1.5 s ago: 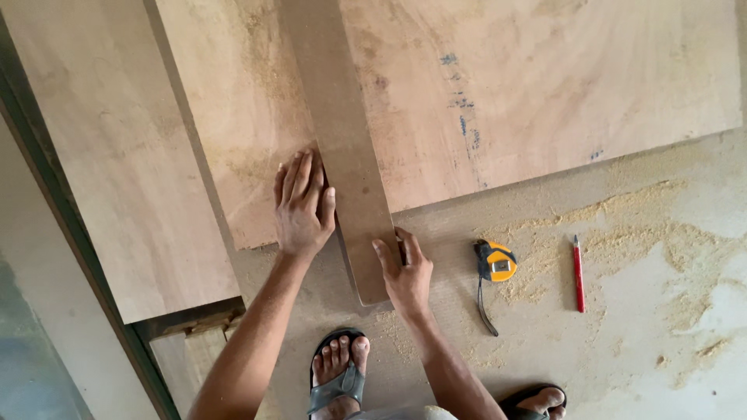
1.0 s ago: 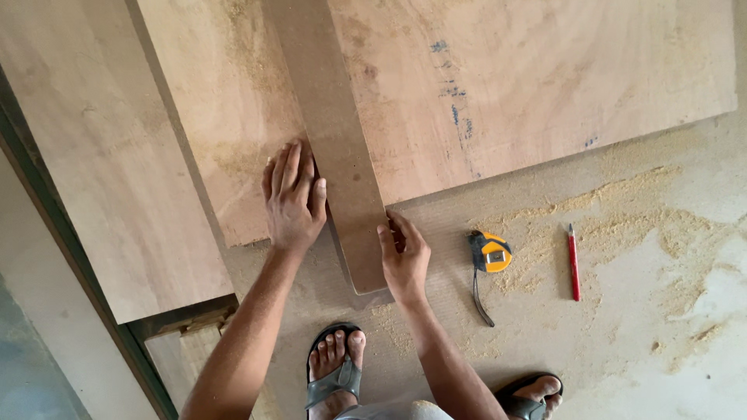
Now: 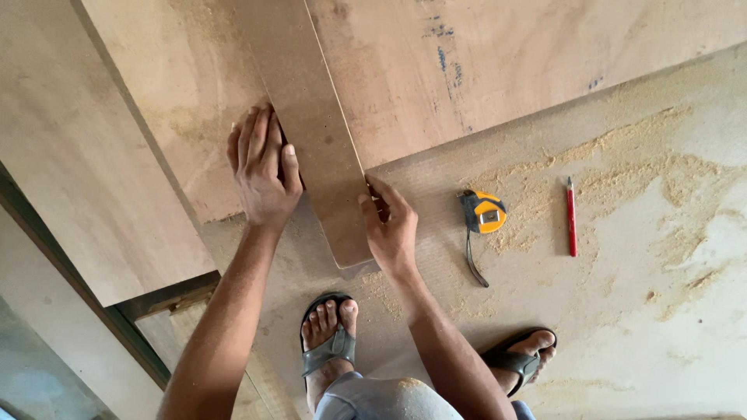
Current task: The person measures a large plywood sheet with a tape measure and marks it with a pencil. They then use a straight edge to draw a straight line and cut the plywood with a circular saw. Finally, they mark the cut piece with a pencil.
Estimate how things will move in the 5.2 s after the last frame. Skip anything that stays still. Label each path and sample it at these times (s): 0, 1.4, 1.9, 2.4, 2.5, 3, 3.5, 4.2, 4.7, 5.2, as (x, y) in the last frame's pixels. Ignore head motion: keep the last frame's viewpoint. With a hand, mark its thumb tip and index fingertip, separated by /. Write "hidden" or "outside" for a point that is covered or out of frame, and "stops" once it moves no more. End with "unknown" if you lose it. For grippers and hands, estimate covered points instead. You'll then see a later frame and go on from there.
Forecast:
long brown wooden straight edge: (314, 123) (324, 149) (294, 87) outside outside outside outside outside outside outside
red pencil: (571, 218) (571, 218) (571, 218) (571, 218) (565, 198) (527, 71) outside outside outside outside
left hand: (289, 142)/(275, 112) (287, 80)/(274, 50) (289, 52)/(278, 6) (285, 10)/outside outside outside outside outside outside outside
right hand: (368, 196)/(373, 176) (371, 209)/(383, 203) (373, 225)/(382, 228) (565, 178)/(585, 166) (578, 166)/(597, 161) (551, 6)/outside outside outside outside outside

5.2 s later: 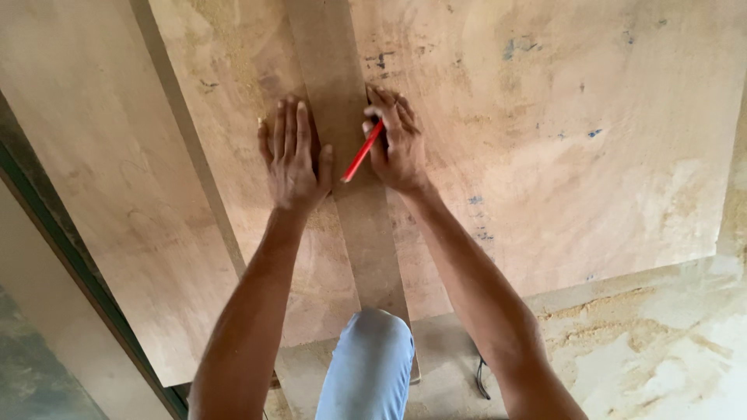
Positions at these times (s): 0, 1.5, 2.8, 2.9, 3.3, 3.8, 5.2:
long brown wooden straight edge: (338, 111) (353, 106) (345, 173) (350, 189) (349, 185) (288, 48) outside
red pencil: (365, 148) (384, 109) (500, 237) (548, 289) (572, 360) (564, 300) (564, 300)
left hand: (329, 143)/(312, 108) (339, 148)/(337, 111) (338, 145)/(328, 105) (340, 144)/(328, 107) (345, 146)/(331, 108) (353, 86)/(330, 45) outside
right hand: (372, 118)/(370, 104) (361, 91)/(355, 85) (505, 215)/(504, 203) (553, 262)/(562, 251) (568, 371)/(599, 353) (615, 242)/(654, 230) outside

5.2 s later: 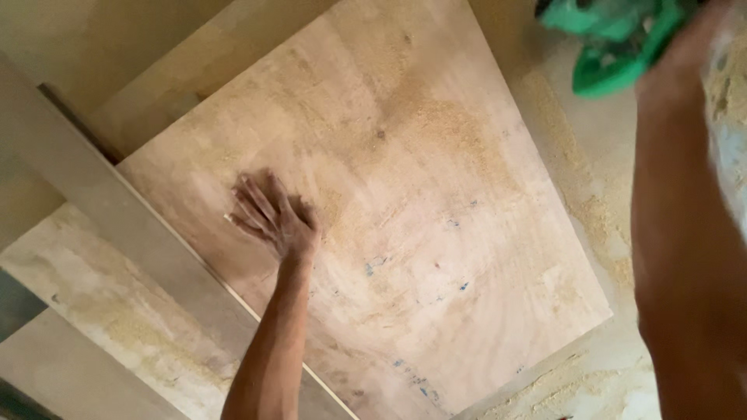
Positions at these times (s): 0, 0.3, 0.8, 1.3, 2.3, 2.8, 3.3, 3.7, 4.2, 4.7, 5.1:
long brown wooden straight edge: (140, 245) (140, 245) (261, 315) (270, 369) (301, 393) (307, 414) (321, 419) (318, 416) (297, 391) (273, 367) (273, 358)
green circular saw with wooden base: (619, 35) (642, 246) outside outside outside outside outside outside outside outside outside
left hand: (301, 190)/(265, 164) (293, 195)/(261, 165) (301, 372)/(283, 350) outside outside outside outside outside outside outside outside
right hand: outside (666, 338)/(671, 330) outside outside outside outside outside outside outside outside outside

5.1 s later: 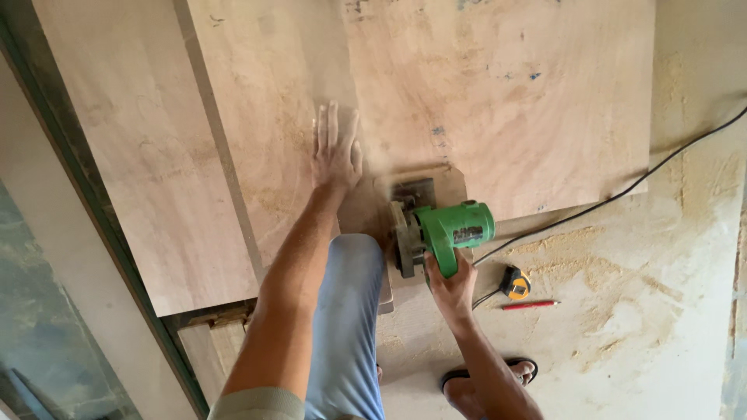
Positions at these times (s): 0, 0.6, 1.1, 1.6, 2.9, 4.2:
green circular saw with wooden base: (434, 228) (433, 200) (428, 175) (425, 145) (418, 79) (404, 28)
left hand: (353, 142)/(352, 109) (353, 140)/(353, 108) (354, 138)/(354, 106) (355, 137)/(354, 104) (354, 119)/(351, 87) (332, 30)/outside
right hand: (430, 254)/(432, 261) (427, 222)/(431, 230) (423, 194)/(426, 201) (421, 164)/(419, 172) (407, 88)/(408, 96) (398, 32)/(397, 49)

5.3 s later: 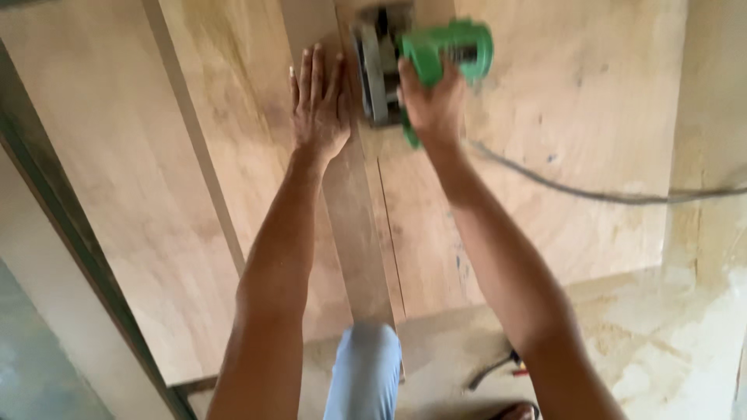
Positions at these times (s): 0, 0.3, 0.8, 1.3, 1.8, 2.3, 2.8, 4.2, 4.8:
long brown wooden straight edge: (338, 152) (335, 151) (320, 98) (323, 97) (318, 81) (304, 20) (301, 2) outside (339, 3)
green circular saw with wooden base: (420, 61) (426, 126) (417, 51) outside (408, 4) outside outside outside (583, 2)
left hand: (343, 91)/(337, 54) (340, 76)/(335, 37) (339, 70)/(332, 30) (336, 68)/(330, 29) (328, 21)/outside (332, 5)/outside (332, 5)/outside (338, 15)/outside (340, 20)/outside
right hand: (406, 60)/(408, 65) (417, 141)/(418, 150) (410, 81)/(413, 99) (396, 6)/(400, 27) (401, 45)/(404, 61) (394, 9)/(396, 24) outside outside (605, 91)/(600, 84)

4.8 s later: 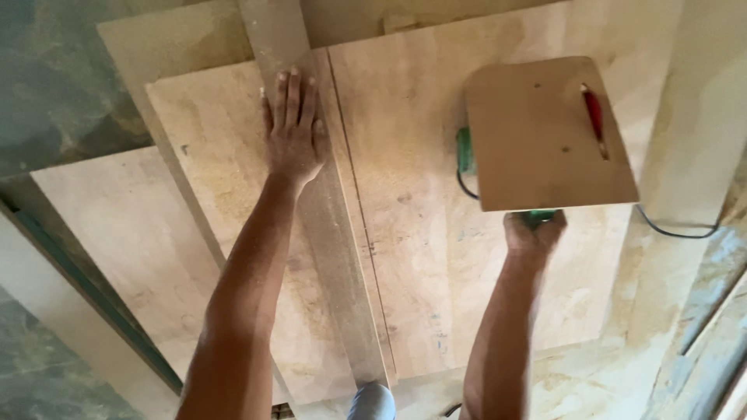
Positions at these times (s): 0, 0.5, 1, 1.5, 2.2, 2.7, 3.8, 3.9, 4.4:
long brown wooden straight edge: (317, 192) (318, 203) (323, 256) (324, 342) outside outside stops
green circular saw with wooden base: (546, 138) (563, 142) (563, 142) (563, 142) (563, 142) (563, 142) (563, 142) (563, 142) hidden
narrow cut plywood piece: (251, 210) (251, 210) (251, 210) (251, 210) (304, 330) (299, 411) outside outside (310, 403)
left hand: (318, 116)/(310, 76) (317, 118)/(310, 80) (306, 162)/(291, 137) (315, 327)/(305, 303) (305, 360)/(289, 342) outside/(326, 401) (290, 398)/(303, 375) (292, 393)/(305, 367) (304, 379)/(293, 355)
right hand: (560, 190)/(557, 183) (333, 310)/(353, 278) (319, 292)/(344, 258) (304, 284)/(331, 253) (382, 346)/(405, 333) (328, 419)/(320, 407) outside outside outside

